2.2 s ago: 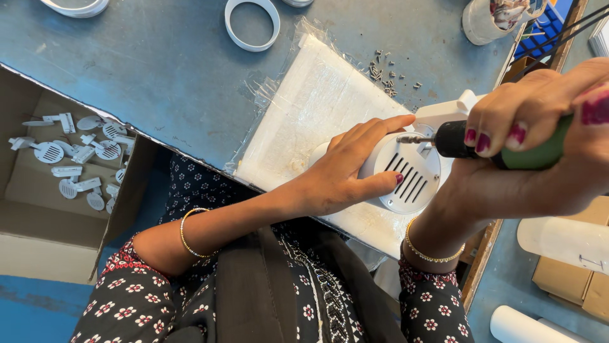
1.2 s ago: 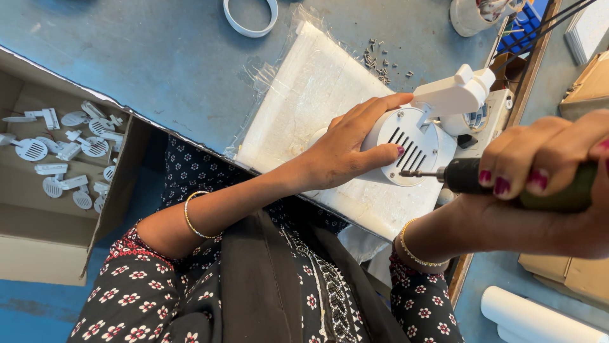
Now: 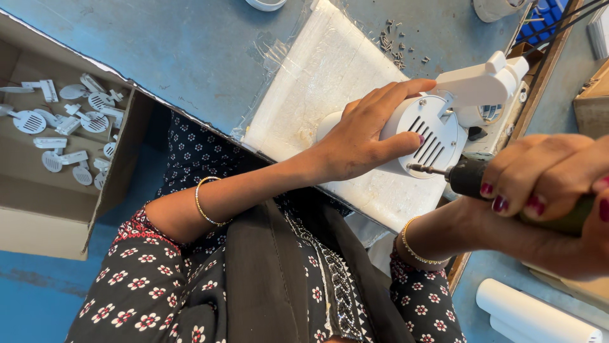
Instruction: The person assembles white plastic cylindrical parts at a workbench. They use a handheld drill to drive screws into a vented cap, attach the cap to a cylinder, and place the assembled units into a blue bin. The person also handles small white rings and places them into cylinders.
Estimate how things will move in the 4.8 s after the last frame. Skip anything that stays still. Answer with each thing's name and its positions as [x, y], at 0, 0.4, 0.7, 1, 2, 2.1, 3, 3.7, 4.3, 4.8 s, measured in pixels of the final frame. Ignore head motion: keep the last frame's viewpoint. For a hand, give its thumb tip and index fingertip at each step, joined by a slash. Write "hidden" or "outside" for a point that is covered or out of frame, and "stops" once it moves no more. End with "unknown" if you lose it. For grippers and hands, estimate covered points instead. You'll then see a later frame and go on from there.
green and black electric screwdriver: [528, 195] [536, 188] [530, 188] [535, 185] [596, 151] [597, 152] outside [604, 184] [604, 226] [590, 218]
white vented cap with bracket and wires: [438, 117] [444, 137] [441, 145] [448, 148] [509, 187] [509, 187] [509, 187] [509, 187] [509, 187] [518, 176]
white cylindrical housing: [381, 135] [387, 147] stops
left hand: [416, 143]/[428, 82] [419, 120]/[428, 104] [426, 103]/[423, 100] [427, 99]/[439, 88] [496, 91]/[449, 86] [514, 79]/[449, 90] [475, 140]/[477, 134] [460, 153]/[469, 135] outside/[567, 86] [564, 104]/[534, 115]
right hand: [605, 202]/[582, 184] outside/[601, 167] outside/[576, 174] outside/[595, 156] outside outside outside outside outside outside

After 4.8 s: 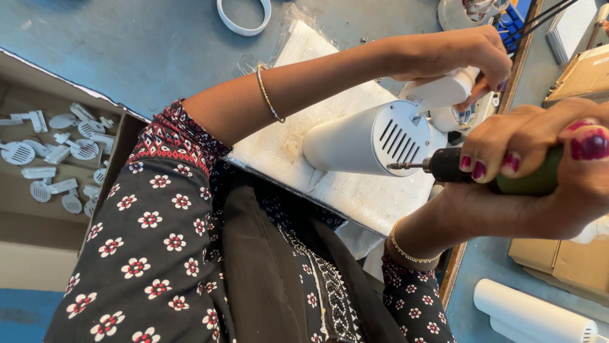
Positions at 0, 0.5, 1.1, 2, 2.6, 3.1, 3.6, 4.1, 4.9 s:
green and black electric screwdriver: [509, 167] [506, 160] [541, 128] [530, 141] [575, 136] [571, 137] [593, 184] stops
white vented cap with bracket and wires: [416, 116] [412, 118] [413, 121] [414, 118] [428, 116] [466, 92] [446, 32] [399, 52] [404, 47]
left hand: [489, 81]/[469, 94] [491, 74]/[471, 88] [489, 75]/[470, 91] [487, 78]/[474, 92] [495, 69]/[478, 85] outside/[514, 27] outside outside/[371, 7] [380, 23]/[395, 35]
right hand: [592, 142]/[550, 142] [603, 141]/[550, 154] outside/[577, 110] outside/[581, 117] outside/[604, 129] [604, 133]/[605, 114] [444, 59]/[467, 34] [390, 64]/[384, 49] [405, 67]/[420, 54]

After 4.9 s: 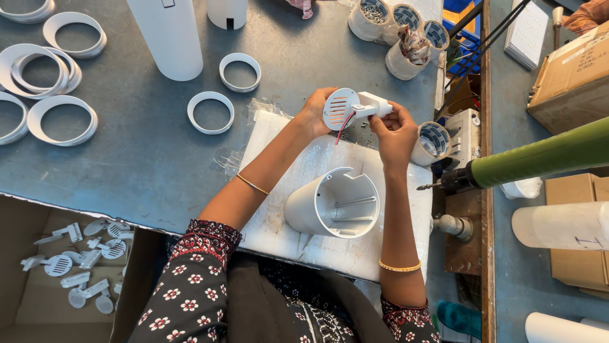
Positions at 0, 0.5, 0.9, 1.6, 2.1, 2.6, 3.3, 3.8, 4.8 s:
white vented cap with bracket and wires: [354, 107] [358, 103] [372, 98] [372, 99] [39, 166] [78, 294] hidden hidden hidden
white cylindrical housing: [332, 205] [332, 205] [332, 205] [332, 205] [332, 205] [332, 205] [332, 205] [332, 205] [343, 192]
left hand: [340, 85]/[356, 91] [330, 87]/[351, 88] [327, 79]/[345, 91] [355, 70]/[360, 59] [6, 166]/[19, 136] [64, 290]/[62, 290] [113, 247]/[105, 240] [121, 244]/[131, 250] [350, 281]/[370, 232]
right hand: [372, 116]/[382, 102] [373, 109]/[391, 106] [387, 105]/[404, 114] [390, 100]/[391, 110] [351, 116]/[345, 129] [400, 176]/[396, 179] [411, 209]/[416, 200] [404, 213]/[414, 195] [383, 230]/[340, 215]

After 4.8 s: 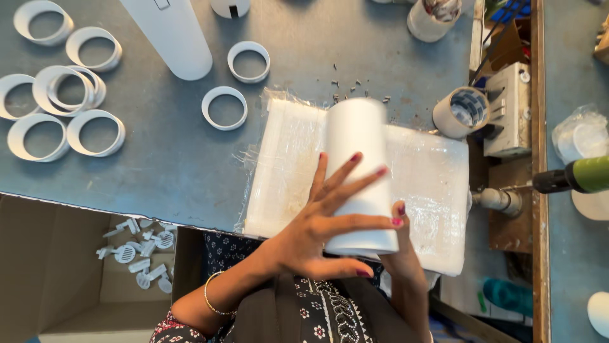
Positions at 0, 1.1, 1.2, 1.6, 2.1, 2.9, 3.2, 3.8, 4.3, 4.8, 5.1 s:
white cylindrical housing: [359, 176] [350, 193] [355, 187] [361, 188] [366, 174] [361, 166] [364, 162] [362, 160] [356, 165] [357, 164] [359, 161]
left hand: [367, 267]/[384, 218] [344, 161]/[343, 153] [343, 161]/[345, 146] [353, 175]/[352, 144] [363, 191]/[368, 117] [357, 173]/[347, 125] [344, 147]/[349, 124] [346, 137]/[351, 128] [347, 134]/[346, 124] [354, 174]/[340, 97] [341, 132]/[346, 68]
right hand: [409, 212]/[364, 198] [382, 187]/[384, 172] [388, 184]/[389, 171] [380, 151]/[397, 164] [379, 129]/[408, 158] [374, 126]/[404, 154] [396, 146]/[401, 150] [398, 153]/[399, 148] [386, 146]/[398, 152] [366, 125]/[402, 152] [389, 157]/[391, 145]

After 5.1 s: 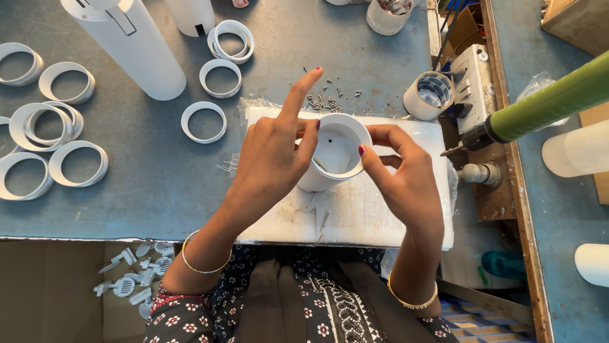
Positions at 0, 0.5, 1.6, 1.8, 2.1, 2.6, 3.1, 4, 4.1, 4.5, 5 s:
white cylindrical housing: [333, 152] [330, 148] [338, 144] [342, 144] [340, 149] [334, 149] [335, 150] [351, 161] [355, 162] [357, 155] [360, 155]
left hand: [313, 129]/[308, 69] [328, 133]/[308, 88] [331, 152]/[314, 90] [342, 139]/[313, 82] [320, 134]/[310, 80] [317, 125]/[317, 91] [325, 126]/[315, 85] [388, 189]/[382, 116] [393, 192]/[395, 122] [379, 185]/[379, 111] [388, 183]/[389, 112]
right hand: [361, 146]/[362, 134] [356, 128]/[366, 129] [342, 109]/[380, 132] [356, 111]/[376, 126] [366, 127]/[368, 131] [368, 131]/[363, 122] [360, 115]/[366, 120] [396, 138]/[399, 133] [402, 139]/[402, 136] [401, 173]/[395, 166] [410, 173]/[406, 169]

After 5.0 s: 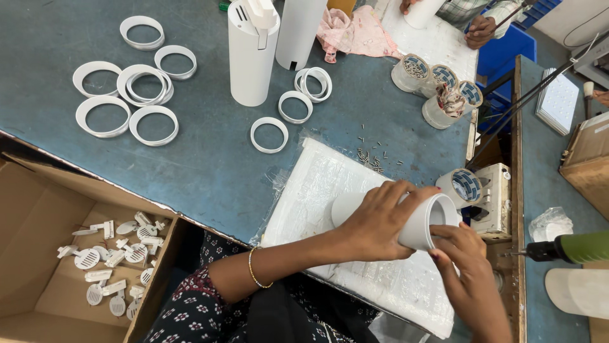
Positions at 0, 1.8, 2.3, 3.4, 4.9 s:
white cylindrical housing: [395, 217] hidden [401, 223] [395, 224] [408, 231]
left hand: [411, 252]/[436, 190] [426, 227]/[448, 168] [419, 257]/[444, 198] [409, 258]/[430, 199] [401, 261]/[416, 199]
right hand: [436, 250]/[431, 246] [220, 278]/[213, 282] [448, 253]/[439, 246] [433, 260]/[431, 255] [408, 265]/[409, 250]

